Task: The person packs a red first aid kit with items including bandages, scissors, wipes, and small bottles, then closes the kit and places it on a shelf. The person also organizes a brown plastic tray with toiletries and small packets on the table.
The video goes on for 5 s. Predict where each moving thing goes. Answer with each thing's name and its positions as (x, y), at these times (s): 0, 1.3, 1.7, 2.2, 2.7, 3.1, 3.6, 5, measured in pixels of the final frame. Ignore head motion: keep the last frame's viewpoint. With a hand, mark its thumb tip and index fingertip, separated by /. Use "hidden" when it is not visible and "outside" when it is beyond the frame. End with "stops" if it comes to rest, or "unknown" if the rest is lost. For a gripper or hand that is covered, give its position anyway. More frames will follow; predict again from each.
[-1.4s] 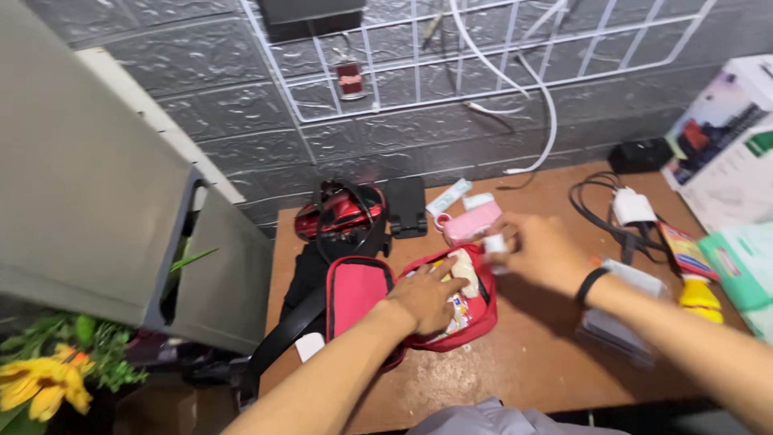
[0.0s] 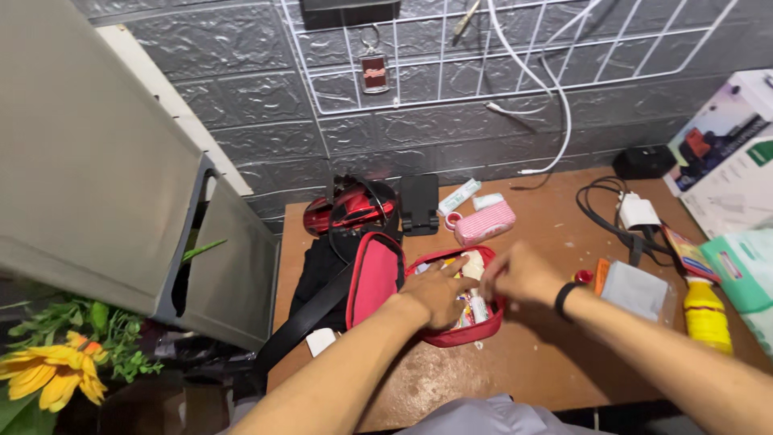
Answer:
white wrapped gauze roll: (488, 201) (489, 289) (491, 292) (493, 297) stops
flat white and green packet: (459, 196) (459, 196) (459, 196) (459, 196) (459, 196) (455, 194) (465, 181) (455, 262)
left hand: (462, 306)/(477, 283) (461, 324)/(482, 306) (462, 326)/(482, 304) (463, 318)/(484, 300) (469, 327)/(493, 297) (471, 323)/(497, 295) (476, 307)/(494, 292) (481, 316)/(476, 300)
right hand: (492, 282)/(486, 288) (484, 299)/(494, 272) (484, 305)/(494, 306) (490, 320)/(497, 314) (494, 200)/(487, 197) (473, 193)/(463, 186) (474, 198)/(475, 187) (504, 246)/(482, 211)

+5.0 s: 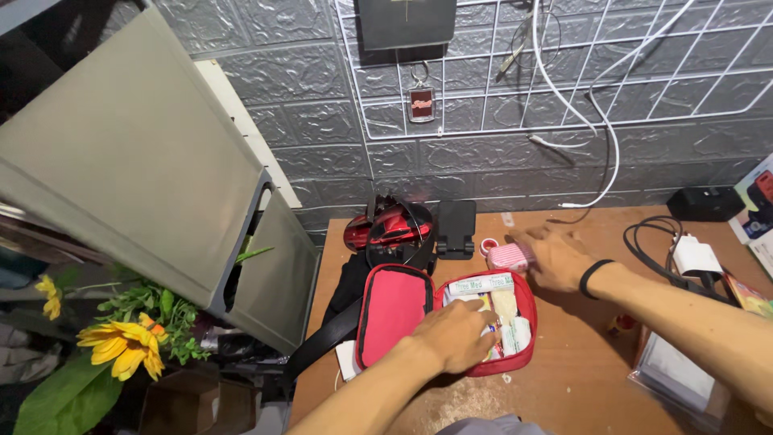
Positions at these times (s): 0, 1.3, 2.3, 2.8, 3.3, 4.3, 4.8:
red first aid kit: (481, 321) (464, 297) (467, 314) stops
pink striped pack: (508, 257) (428, 301) (436, 326) stops
large yellow bottle: (738, 368) (738, 368) (738, 368) (752, 361) (706, 359) (465, 324) (471, 320)
left hand: (496, 336)/(495, 320) (396, 289)/(390, 272) (443, 287)/(417, 271) (430, 275)/(424, 277) (423, 272)/(426, 273) (426, 272)/(431, 273) (428, 274)/(433, 269)
right hand: (530, 269)/(510, 233) (443, 312)/(464, 287) (613, 320)/(633, 312) (734, 361)/outside (706, 360)/(725, 365) (469, 326)/(481, 305) (548, 297)/(540, 294)

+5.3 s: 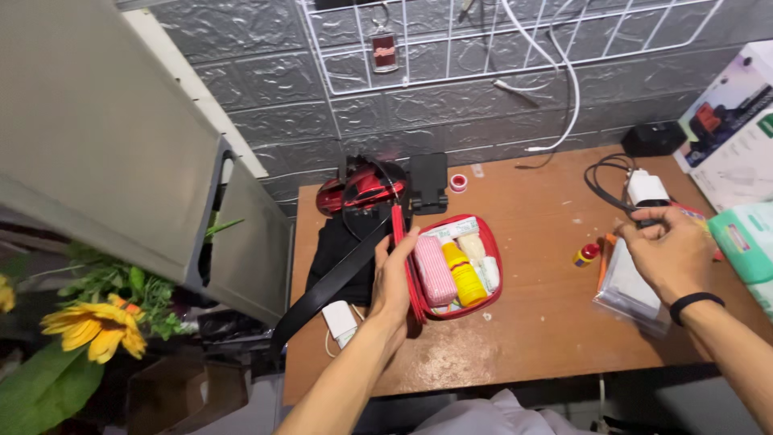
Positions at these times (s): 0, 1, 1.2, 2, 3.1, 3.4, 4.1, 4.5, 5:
small yellow bottle with red cap: (586, 254) (441, 306) (439, 301) (437, 302) (439, 309) stops
left hand: (411, 233)/(402, 231) (405, 242)/(416, 237) (408, 243)/(418, 238) (404, 241)/(416, 238) (409, 243)/(420, 242) (406, 242)/(419, 241) (415, 239)/(414, 235) (411, 240)/(408, 227) (417, 235)/(409, 228)
right hand: (621, 229)/(637, 225) (454, 314)/(449, 299) (452, 308)/(449, 292) (457, 306)/(443, 288) (453, 313)/(446, 293) (448, 294)/(455, 269) (434, 290)/(427, 225) (650, 207)/(653, 209) (467, 290)/(474, 270)

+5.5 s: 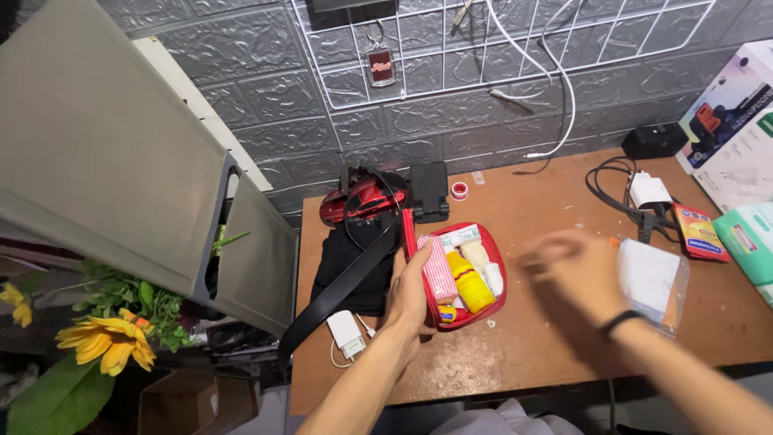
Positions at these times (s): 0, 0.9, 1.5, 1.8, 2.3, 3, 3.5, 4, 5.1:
red first aid kit: (455, 275) (456, 273) (462, 275) (461, 274) (459, 276) (456, 275) (462, 268) (463, 259) (455, 264)
red and yellow plaster packet: (700, 232) (708, 229) (504, 250) (496, 256) (486, 258) (476, 256) (489, 263) stops
small red and white tape roll: (459, 190) (459, 190) (459, 190) (459, 190) (459, 190) (459, 190) (459, 190) (468, 179) (463, 238)
right hand: (554, 252)/(548, 246) (716, 233)/(722, 248) (511, 264)/(520, 234) (509, 255)/(513, 244) (502, 255)/(506, 255) (488, 274)/(490, 266) (487, 201)/(491, 187) (467, 188)/(477, 184) (478, 258)/(472, 236)

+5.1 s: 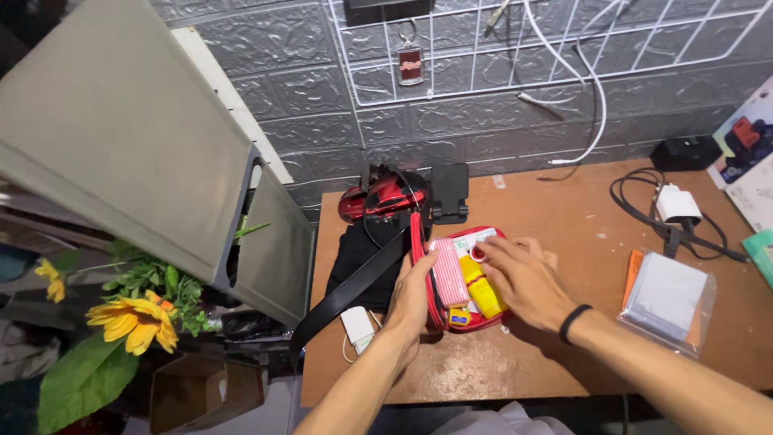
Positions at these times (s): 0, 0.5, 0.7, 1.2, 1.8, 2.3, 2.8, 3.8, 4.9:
bunch of clear and orange flat packets: (667, 300) (676, 308) (664, 309) (619, 299) (507, 273) (485, 273) (486, 272) (585, 286) (576, 284)
left hand: (430, 254)/(436, 242) (432, 253)/(438, 244) (434, 256)/(441, 245) (432, 259)/(440, 249) (410, 253)/(426, 258) (423, 252)/(436, 260) (404, 245)/(414, 252) (441, 303)/(453, 243) (449, 305)/(448, 251)
right hand: (492, 272)/(487, 249) (667, 296)/(704, 315) (658, 299)/(681, 303) (627, 284)/(620, 274) (490, 266)/(523, 231) (478, 264)/(500, 243) (476, 267)/(501, 223) (516, 261)/(518, 240) (465, 289)/(466, 256)

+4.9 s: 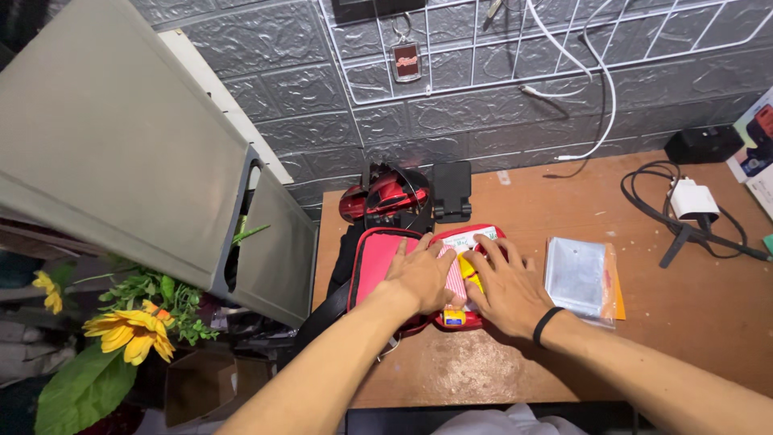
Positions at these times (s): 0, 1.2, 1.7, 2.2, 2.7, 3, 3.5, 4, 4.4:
red first aid kit: (465, 277) (465, 277) (465, 277) (467, 273) (470, 278) (474, 278) (468, 289) (469, 219) (472, 216)
large yellow bottle: (471, 275) (471, 275) hidden hidden hidden hidden hidden (510, 227) (514, 211)
small yellow bottle with red cap: (454, 319) (454, 319) (454, 319) hidden hidden hidden hidden (496, 272) (501, 253)
bunch of clear and orange flat packets: (582, 280) (558, 234) (493, 265) (483, 254) hidden hidden hidden hidden hidden
left hand: (454, 304)/(452, 249) (458, 305)/(446, 253) (400, 275)/(356, 245) (471, 271)/(462, 262) (472, 289)/(437, 241) (485, 284)/(443, 255) (474, 276)/(469, 268) (437, 199)/(469, 192) (442, 194)/(475, 198)
right hand: (470, 287)/(470, 255) (559, 231)/(579, 205) (488, 268)/(514, 224) (476, 272)/(495, 227) (516, 262)/(513, 247) (515, 262)/(502, 249) (501, 275)/(481, 284) (583, 233)/(567, 224) (506, 286)/(490, 288)

